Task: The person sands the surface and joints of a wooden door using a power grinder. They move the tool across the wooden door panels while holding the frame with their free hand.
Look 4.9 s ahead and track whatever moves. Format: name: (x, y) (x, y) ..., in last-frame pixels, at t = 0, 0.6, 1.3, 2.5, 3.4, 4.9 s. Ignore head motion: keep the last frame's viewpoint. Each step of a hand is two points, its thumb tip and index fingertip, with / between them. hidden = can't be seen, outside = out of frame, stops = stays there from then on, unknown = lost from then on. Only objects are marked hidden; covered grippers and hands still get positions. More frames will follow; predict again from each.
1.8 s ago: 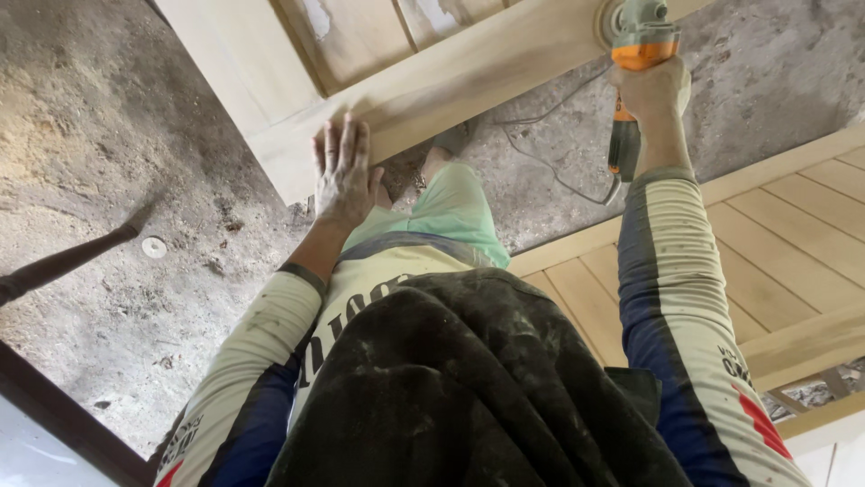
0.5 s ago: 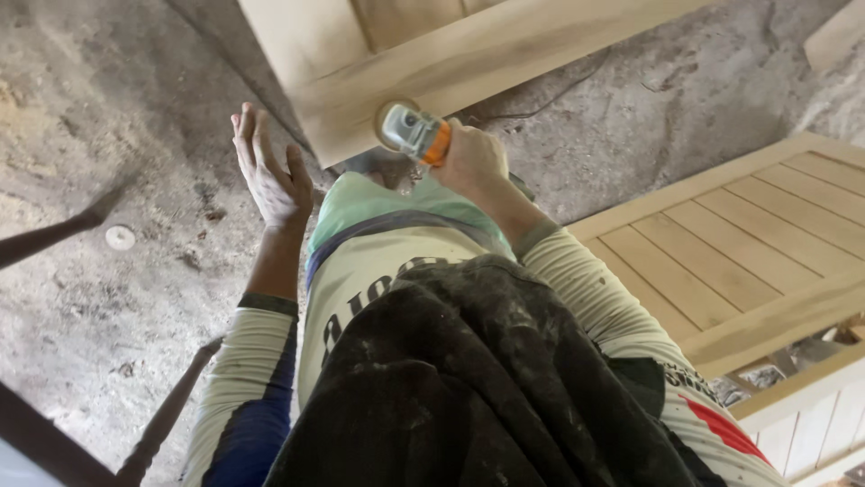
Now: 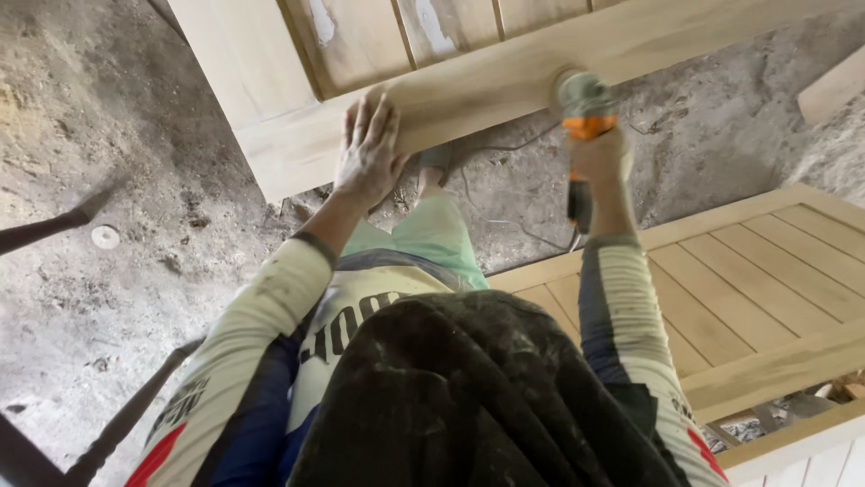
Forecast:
orange angle grinder: (588, 127) (428, 145) (553, 63) (411, 170) (563, 185) (639, 232)
left hand: (406, 153)/(393, 105) (295, 144)/(254, 110) (365, 138)/(327, 102) (395, 250)/(406, 240) (454, 146)/(439, 121) outside
right hand: (565, 139)/(591, 131) (420, 173)/(436, 151) (541, 97)/(564, 73) (378, 195)/(383, 172) (547, 183)/(567, 162) (621, 222)/(629, 219)

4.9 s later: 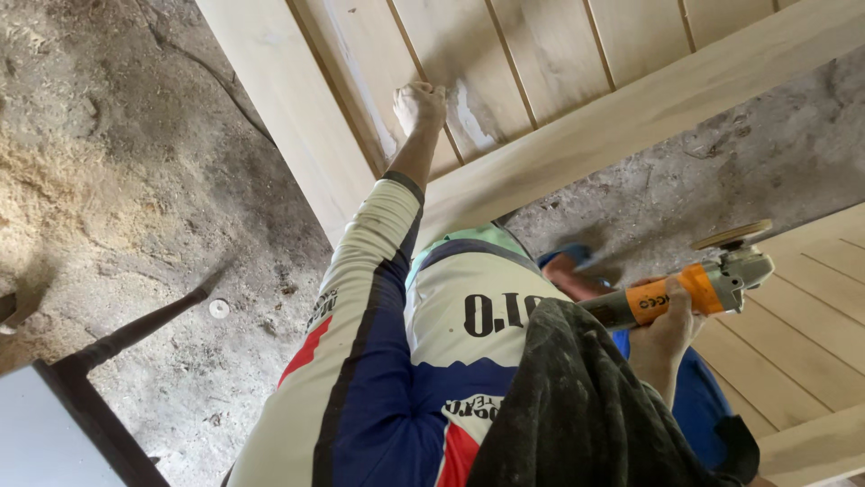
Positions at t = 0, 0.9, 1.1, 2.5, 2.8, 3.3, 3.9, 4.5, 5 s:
orange angle grinder: (692, 291) (682, 294) (674, 288) (666, 312) (661, 321) (666, 314) (668, 304) (663, 302) (660, 304)
left hand: (443, 87)/(436, 100) (262, 75)/(266, 78) (385, 121)/(370, 126) (353, 135)/(350, 148) (358, 133)/(355, 137) (357, 137)/(357, 146) (355, 145)/(359, 155) (364, 139)/(364, 152) (339, 65)/(321, 44)
right hand: (672, 284)/(681, 277) (662, 294)/(681, 284) (657, 285)/(674, 274) (655, 308)/(670, 292) (651, 311)/(660, 303) (655, 307)/(661, 300) (656, 295)/(663, 290) (652, 296)/(655, 292) (653, 292)/(655, 288)

